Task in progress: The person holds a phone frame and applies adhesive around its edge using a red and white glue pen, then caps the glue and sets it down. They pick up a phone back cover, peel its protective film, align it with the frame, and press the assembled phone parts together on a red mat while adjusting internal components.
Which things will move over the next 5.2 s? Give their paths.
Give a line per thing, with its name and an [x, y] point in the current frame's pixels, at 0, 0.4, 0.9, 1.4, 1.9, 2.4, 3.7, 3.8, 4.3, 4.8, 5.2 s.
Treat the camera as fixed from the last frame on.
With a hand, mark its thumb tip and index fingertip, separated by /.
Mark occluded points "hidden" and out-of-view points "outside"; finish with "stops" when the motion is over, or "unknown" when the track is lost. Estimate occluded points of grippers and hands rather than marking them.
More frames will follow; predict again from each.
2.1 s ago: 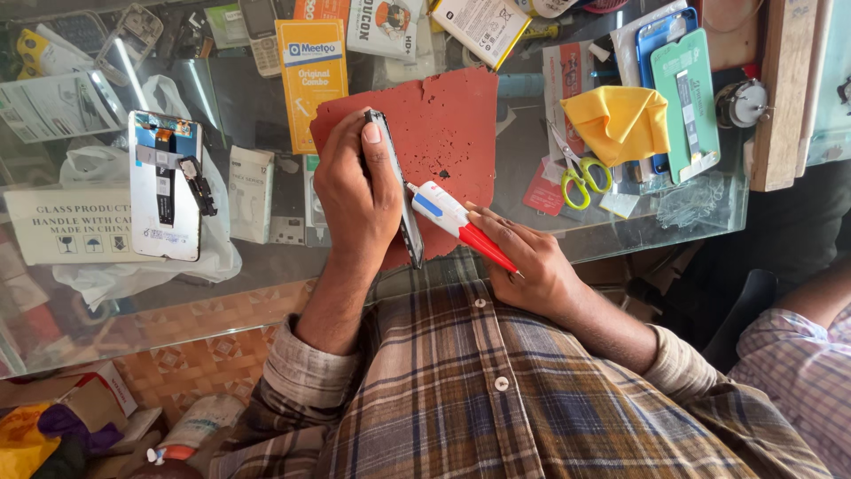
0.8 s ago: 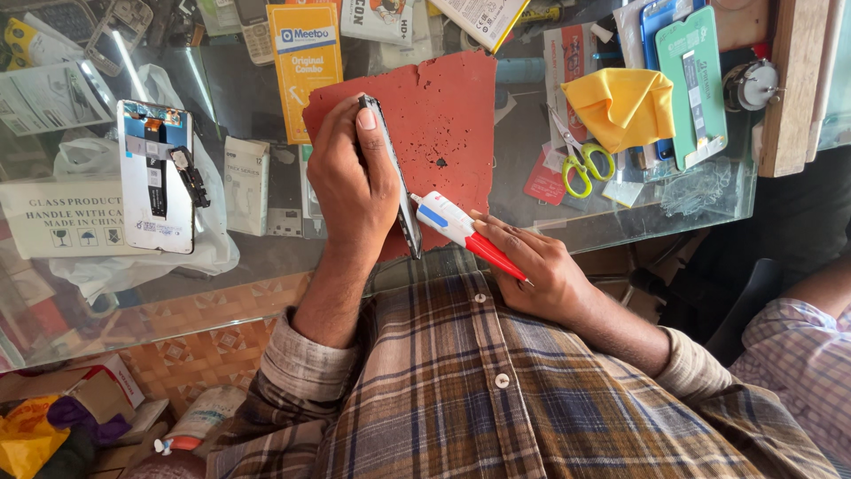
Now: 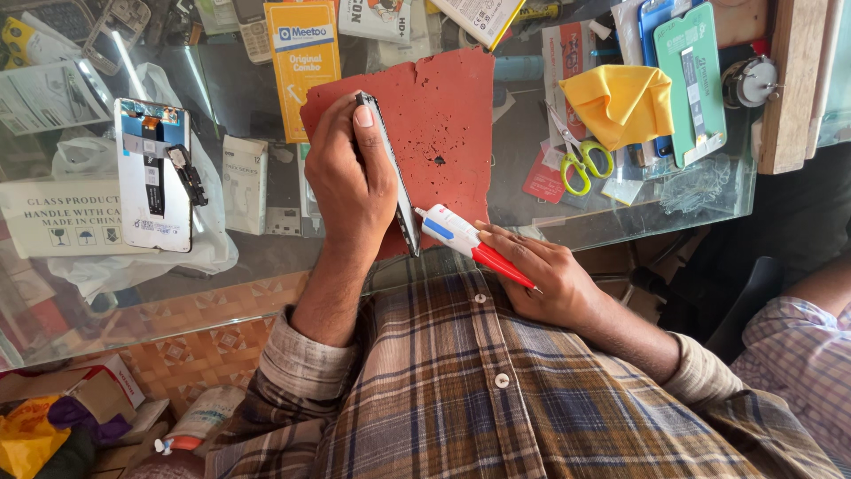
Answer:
phone frame: [392, 174] [392, 174] [393, 174] [390, 176] [366, 181] [361, 134] [385, 154] stops
red and white glue tube: [473, 245] [477, 251] [481, 256] [495, 266] [546, 199] [543, 187] [484, 187] stops
left hand: [365, 109]/[369, 106] [365, 109]/[369, 106] [366, 109]/[370, 105] [357, 113]/[362, 105] [350, 130]/[348, 137] [314, 123]/[308, 110] [370, 167]/[343, 137] [371, 166]/[346, 138] [375, 167]/[348, 137] [379, 169]/[353, 137] [382, 170]/[358, 140]
right hand: [495, 267]/[488, 231] [497, 271]/[491, 236] [499, 279]/[493, 243] [514, 285]/[505, 247] [549, 217]/[550, 184] [544, 203]/[546, 168] [499, 210]/[505, 169] stops

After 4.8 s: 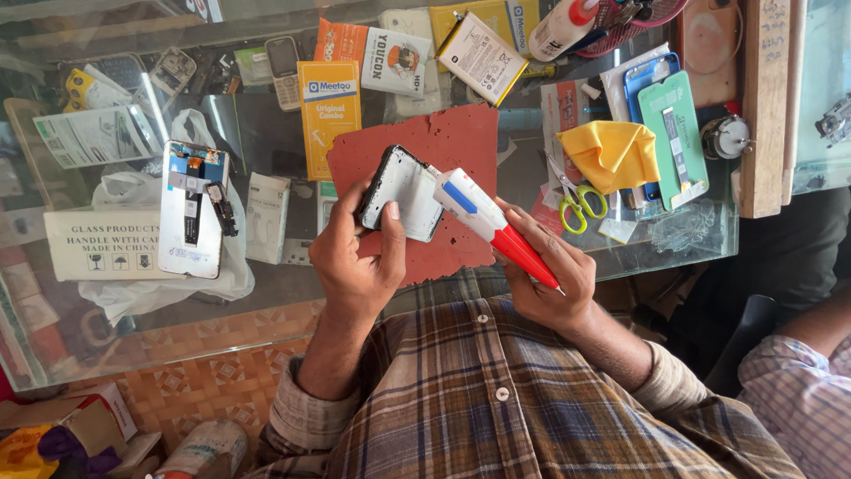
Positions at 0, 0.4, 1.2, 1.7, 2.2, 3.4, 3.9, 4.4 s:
phone frame: [403, 194] [406, 195] [384, 191] [393, 190] [397, 187] stops
red and white glue tube: [491, 225] [491, 224] [514, 236] [487, 214] [484, 212] [480, 213] [479, 217] [478, 223]
left hand: [394, 206]/[372, 178] [397, 207]/[376, 180] [371, 207]/[340, 185] [384, 211]/[352, 181] [388, 205]/[354, 170] [395, 207]/[362, 180] stops
right hand: [500, 247]/[512, 210] [499, 246]/[511, 208] [517, 258]/[532, 222] [495, 237]/[503, 201] [490, 235]/[500, 198] [495, 238]/[496, 201] [495, 240]/[495, 205] [491, 247]/[495, 210]

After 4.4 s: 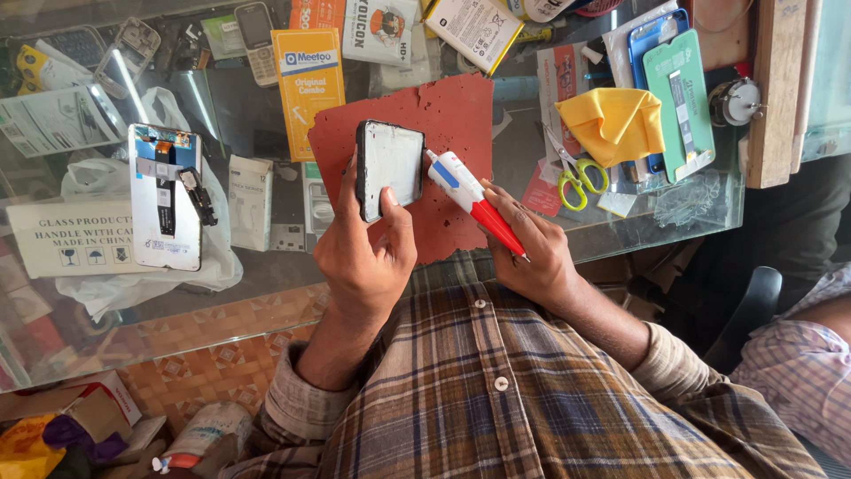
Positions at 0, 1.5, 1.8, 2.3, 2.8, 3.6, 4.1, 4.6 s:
phone frame: [391, 168] [393, 169] [393, 169] [393, 168] [394, 168] [393, 169] [391, 167] [360, 157]
red and white glue tube: [473, 202] [476, 217] [476, 220] [476, 225] [477, 230] [477, 238] [482, 248] [487, 224]
left hand: [387, 191]/[351, 160] [389, 191]/[350, 158] [389, 189]/[352, 158] [389, 189]/[352, 158] [391, 189]/[352, 160] [391, 190]/[352, 160] [387, 189]/[351, 159] [342, 180]/[311, 147]
right hand: [487, 226]/[490, 188] [493, 241]/[491, 204] [490, 244]/[493, 209] [493, 250]/[492, 212] [499, 255]/[496, 217] [497, 260]/[494, 223] [495, 269]/[496, 233] [497, 245]/[504, 209]

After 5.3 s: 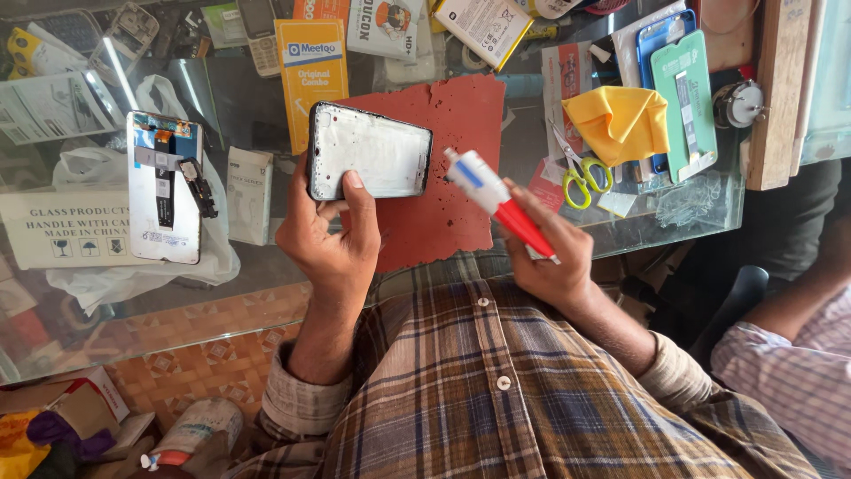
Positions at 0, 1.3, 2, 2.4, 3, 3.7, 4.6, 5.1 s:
phone frame: [371, 153] [424, 205] [430, 196] stops
red and white glue tube: [497, 202] [511, 164] [522, 163] [492, 175] [486, 171] [484, 171] [484, 177] [486, 183]
left hand: [352, 175]/[316, 142] [353, 205]/[375, 177] [419, 180]/[396, 146] [413, 177]/[401, 121] stops
right hand: [506, 227]/[518, 188] [543, 180]/[503, 149] [521, 185]/[534, 145] [496, 200]/[509, 162] [489, 196]/[501, 157] [492, 198]/[499, 157] [495, 204]/[500, 163] [495, 207]/[500, 169]

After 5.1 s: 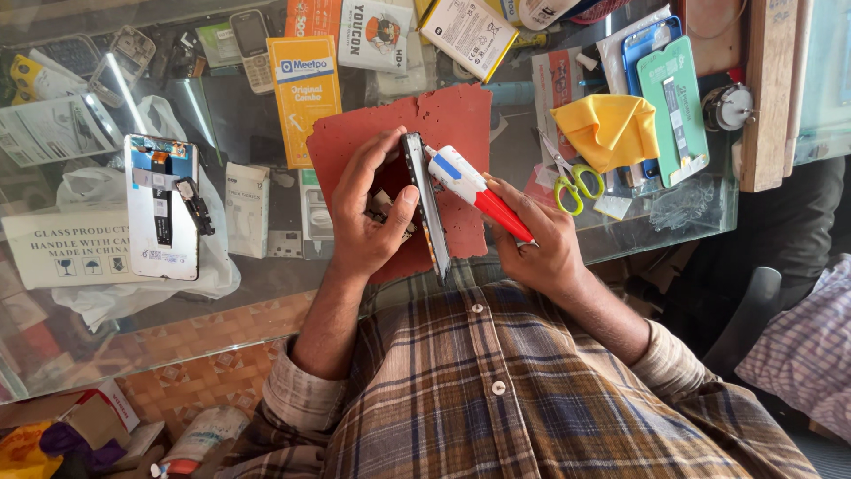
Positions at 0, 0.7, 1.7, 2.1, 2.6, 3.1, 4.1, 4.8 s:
red and white glue tube: [479, 192] [480, 202] [483, 217] [486, 223] [486, 230] [487, 237] [492, 249] [497, 260]
right hand: [489, 214]/[492, 177] [493, 223]/[496, 186] [496, 238]/[497, 201] [496, 242]/[497, 207] [498, 251]/[498, 214] [505, 258]/[501, 222] [514, 273]/[508, 237] [514, 281]/[510, 249]

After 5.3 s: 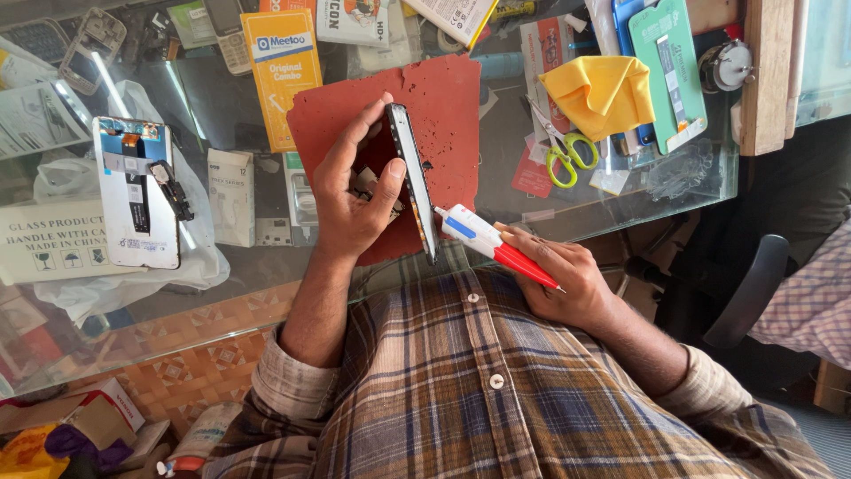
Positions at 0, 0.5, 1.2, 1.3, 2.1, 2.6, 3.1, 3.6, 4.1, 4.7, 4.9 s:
phone frame: [412, 180] [413, 179] [413, 181] [413, 180] [404, 187] [381, 156] stops
red and white glue tube: [496, 246] [499, 253] [504, 263] [504, 264] [551, 209] [495, 238] [492, 240] stops
left hand: [393, 167]/[378, 112] [397, 161]/[379, 109] [395, 164]/[378, 106] [394, 165]/[377, 107] [380, 171]/[382, 174] [353, 135]/[355, 134] stops
right hand: [512, 265]/[507, 232] [513, 272]/[513, 238] [521, 282]/[517, 248] [521, 284]/[516, 251] [556, 227]/[567, 192] [509, 253]/[508, 215] [510, 256]/[505, 220] [508, 259]/[505, 224] stops

